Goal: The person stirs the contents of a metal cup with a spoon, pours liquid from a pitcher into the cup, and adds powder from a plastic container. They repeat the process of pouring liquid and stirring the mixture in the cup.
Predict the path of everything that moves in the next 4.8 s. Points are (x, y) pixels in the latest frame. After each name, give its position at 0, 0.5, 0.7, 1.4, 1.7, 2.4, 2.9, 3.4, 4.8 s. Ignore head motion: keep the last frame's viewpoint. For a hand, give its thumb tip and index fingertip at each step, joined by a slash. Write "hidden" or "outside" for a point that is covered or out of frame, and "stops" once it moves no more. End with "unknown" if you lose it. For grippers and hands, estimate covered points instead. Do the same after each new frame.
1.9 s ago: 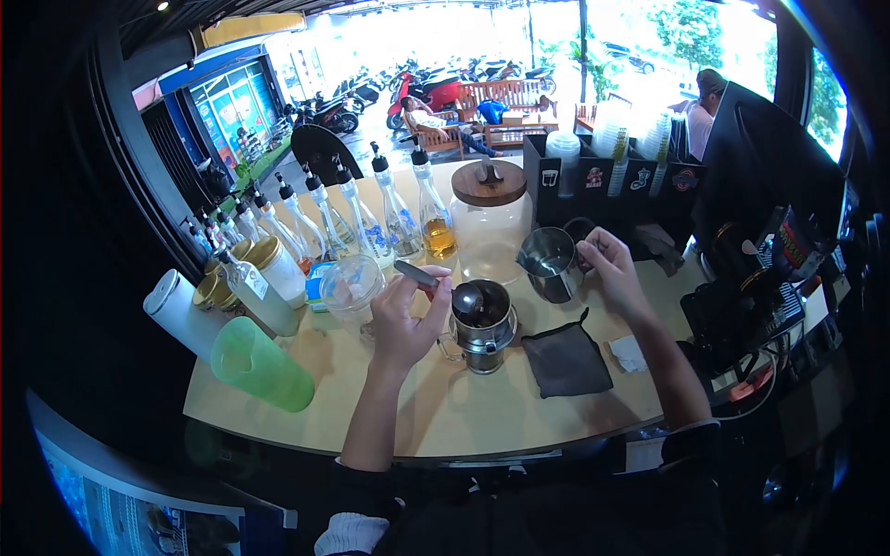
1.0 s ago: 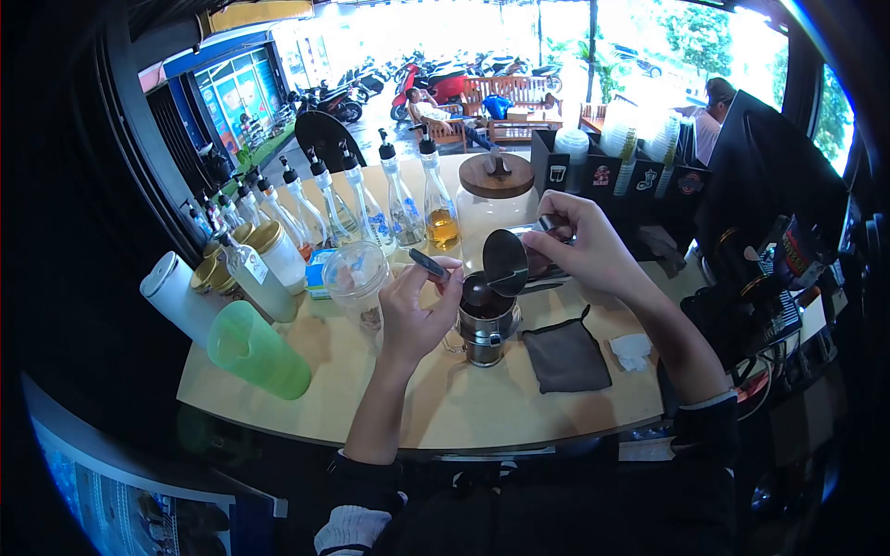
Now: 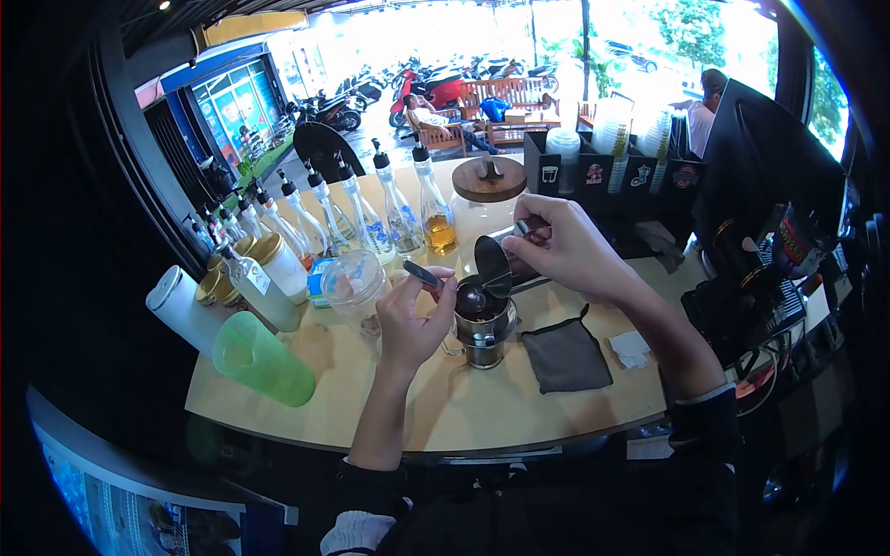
steel pitcher: (512, 263) (507, 250) (504, 249) (499, 256) (496, 259) (500, 255) (516, 261) (508, 269) (551, 287)
left hand: (450, 277)/(446, 267) (444, 276)/(441, 268) (444, 278)/(439, 270) (444, 280)/(440, 273) (438, 287)/(433, 282) (438, 291)/(433, 287) (449, 292)/(445, 285) (451, 293)/(447, 287) (453, 295)/(453, 286)

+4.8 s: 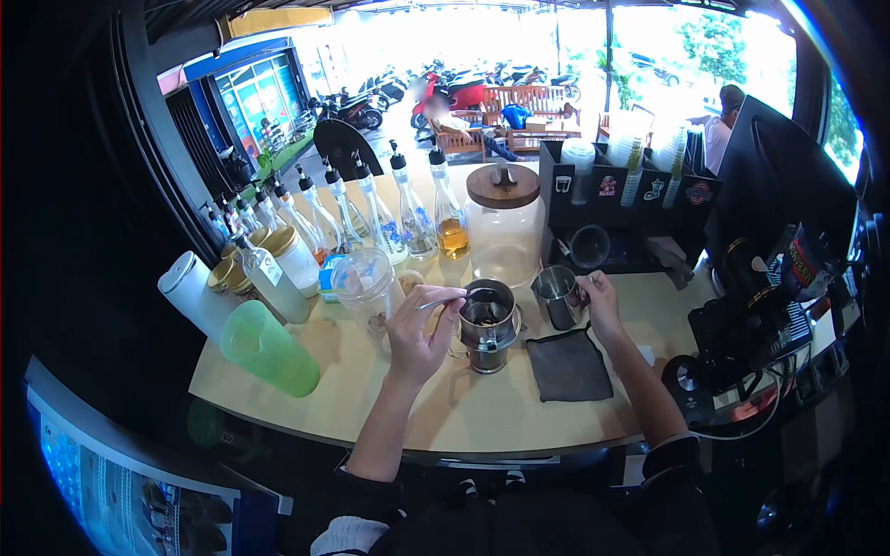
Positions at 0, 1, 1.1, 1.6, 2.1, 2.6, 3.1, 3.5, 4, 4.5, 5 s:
metal spoon: (456, 296) (495, 288) (509, 296) (498, 309) (496, 308) (499, 312) (491, 323) (508, 317) (505, 321) (524, 288) (508, 307)
steel pitcher: (558, 296) (545, 278) stops
metal filter cup: (488, 310) (488, 310) (488, 310) (484, 307) (480, 300) (472, 293) (478, 290) (479, 295) stops
left hand: (458, 297)/(458, 289) (489, 309)/(489, 282) (476, 323)/(461, 275) (490, 339)/(479, 281) (478, 334)/(475, 265) (471, 327)/(468, 257) (484, 323)/(473, 257) (482, 328)/(474, 261) (488, 327)/(477, 258) (485, 330)/(485, 261) (486, 329)/(477, 258)
right hand: (579, 273)/(585, 282) (510, 302)/(503, 285) (515, 305)/(513, 292) (506, 319)/(502, 307) (513, 317)/(507, 311) (534, 316)/(518, 310) (534, 347)/(509, 340) (543, 328)/(523, 315) (544, 332)/(519, 329) (545, 286)/(527, 285) (529, 310)/(516, 302)

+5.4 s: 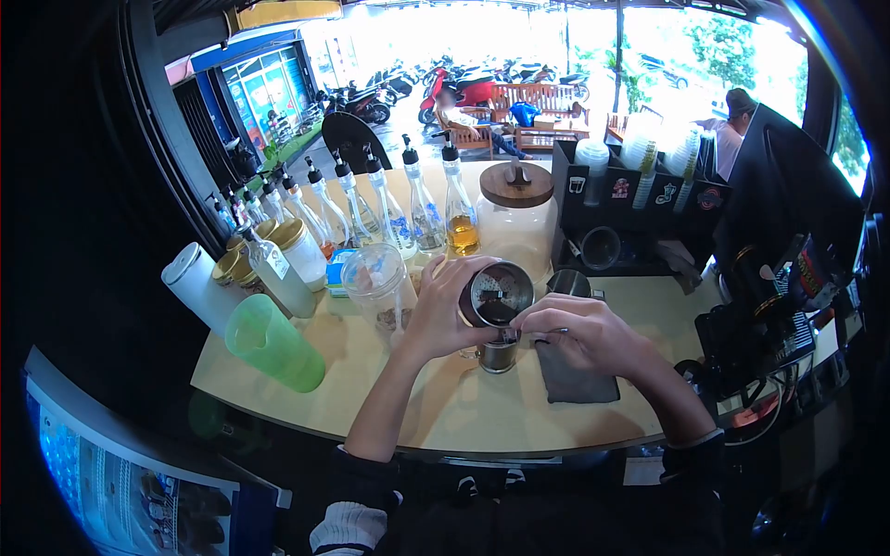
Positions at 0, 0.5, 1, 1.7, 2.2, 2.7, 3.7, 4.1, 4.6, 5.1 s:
metal spoon: (520, 325) (509, 325) (533, 308) (543, 294) (543, 288) (535, 306) (542, 294) (539, 294) (534, 290) (615, 266)
right hand: (536, 337)/(526, 325) (540, 337)/(526, 330) (550, 310)/(538, 302) (561, 280)/(546, 288) (548, 282)/(537, 287) (545, 294)/(537, 299) (553, 280)/(539, 286) (545, 279)/(533, 292) (543, 274)/(531, 289) (656, 244)/(638, 250)

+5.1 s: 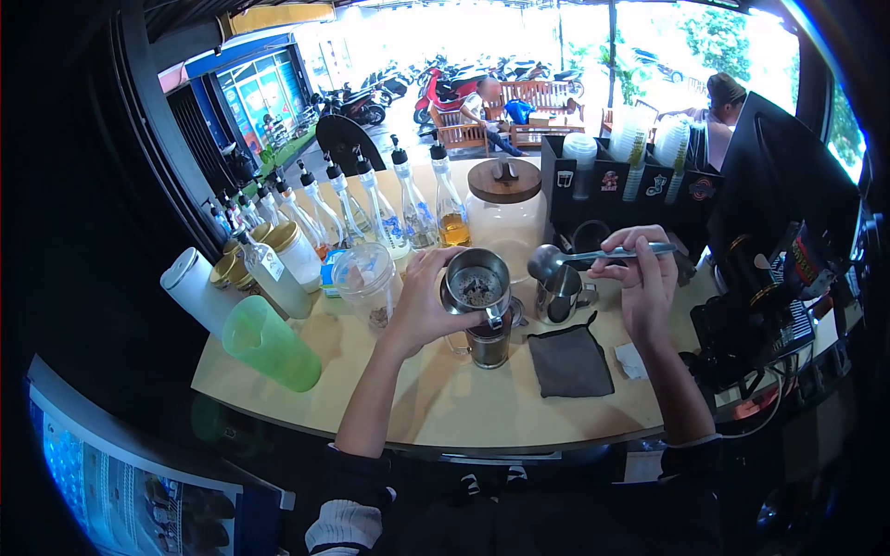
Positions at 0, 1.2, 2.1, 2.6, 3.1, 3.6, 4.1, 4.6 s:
metal spoon: (595, 256) (530, 351) stops
steel pitcher: (558, 295) (558, 295) (519, 242) (481, 245) (471, 245) (472, 242) (489, 241) (476, 245)
metal filter cup: (477, 285) (482, 303) stops
left hand: (483, 312)/(465, 249) (499, 326)/(469, 272) stops
right hand: (640, 233)/(622, 240) (591, 287)/(590, 278) (566, 229)/(577, 232) (523, 232)/(535, 221) (505, 235)/(523, 222) (505, 235)/(521, 218) (520, 236)/(536, 221) (504, 239)/(524, 223)

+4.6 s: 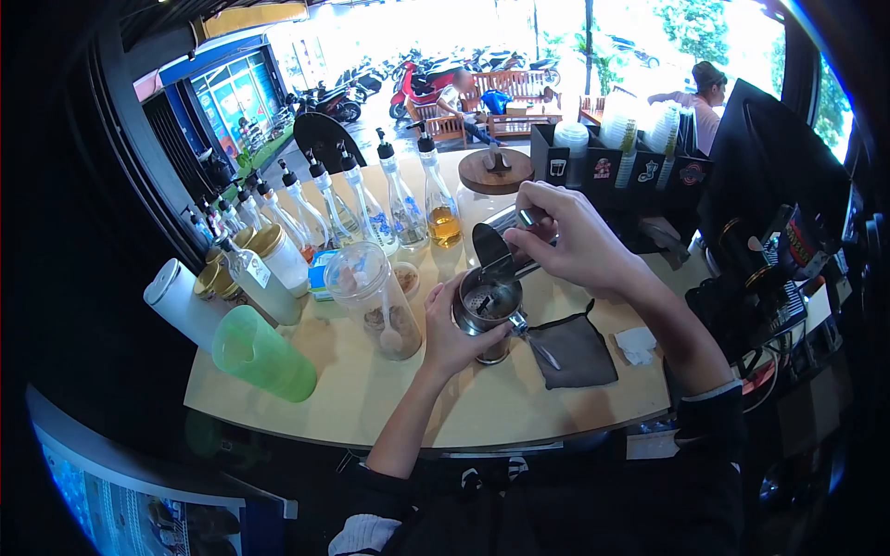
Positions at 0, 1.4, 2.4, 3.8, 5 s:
steel pitcher: (509, 243) (512, 264) (522, 247) (570, 287) (568, 285)
metal filter cup: (487, 300) (475, 295) (474, 292) (474, 276) (487, 297)
left hand: (507, 323)/(472, 270) (493, 320)/(459, 257) (487, 319)/(461, 264) (488, 303)/(457, 242) (493, 324)/(475, 260)
right hand: (511, 232)/(530, 215) (518, 249)/(539, 231) (523, 232)/(540, 220) (596, 272)/(600, 284) (591, 276)/(592, 285)

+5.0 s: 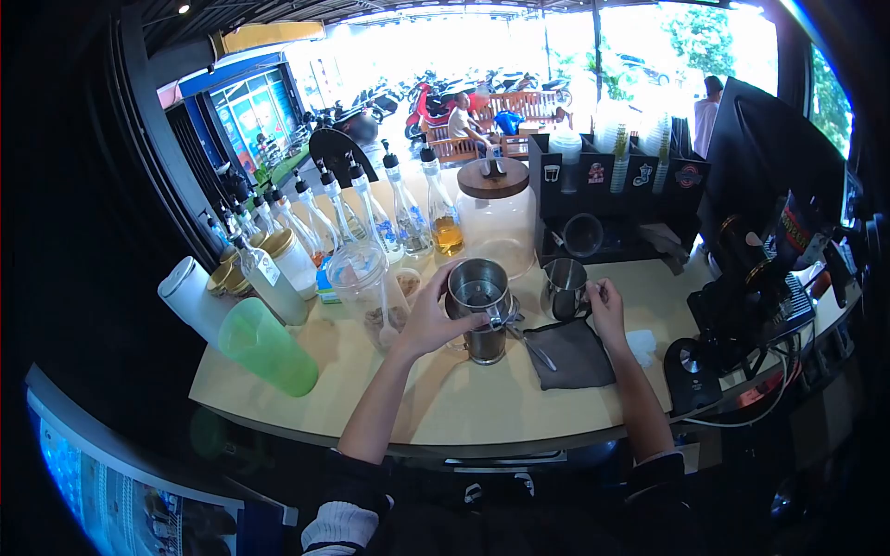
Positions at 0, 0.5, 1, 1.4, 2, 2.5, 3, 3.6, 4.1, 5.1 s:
clear plastic powder container: (370, 293) (370, 293) (379, 300) (396, 298) (400, 299) (399, 298) (399, 302) (395, 300) (383, 302) (379, 303)
white plastic spoon: (387, 320) (385, 321) (382, 321) (408, 324) (414, 323) (411, 322) (407, 289) (414, 262) (503, 250) (517, 264)
left hand: (484, 317)/(467, 257) (440, 320)/(406, 267) (402, 347)/(372, 302) (401, 352)/(374, 304) (402, 356)/(375, 302) (402, 357)/(377, 305) (403, 354)/(377, 310) (406, 357)/(380, 309) (407, 357)/(384, 309) (410, 355)/(389, 314)
right hand: (588, 279)/(590, 288) (601, 276)/(603, 276) (350, 277)/(348, 274) (377, 302)/(378, 298) (391, 299)/(394, 287) (396, 305)/(398, 289) (385, 278)/(387, 278) (424, 253)/(422, 251) (528, 239)/(524, 243) (546, 257)/(544, 252)

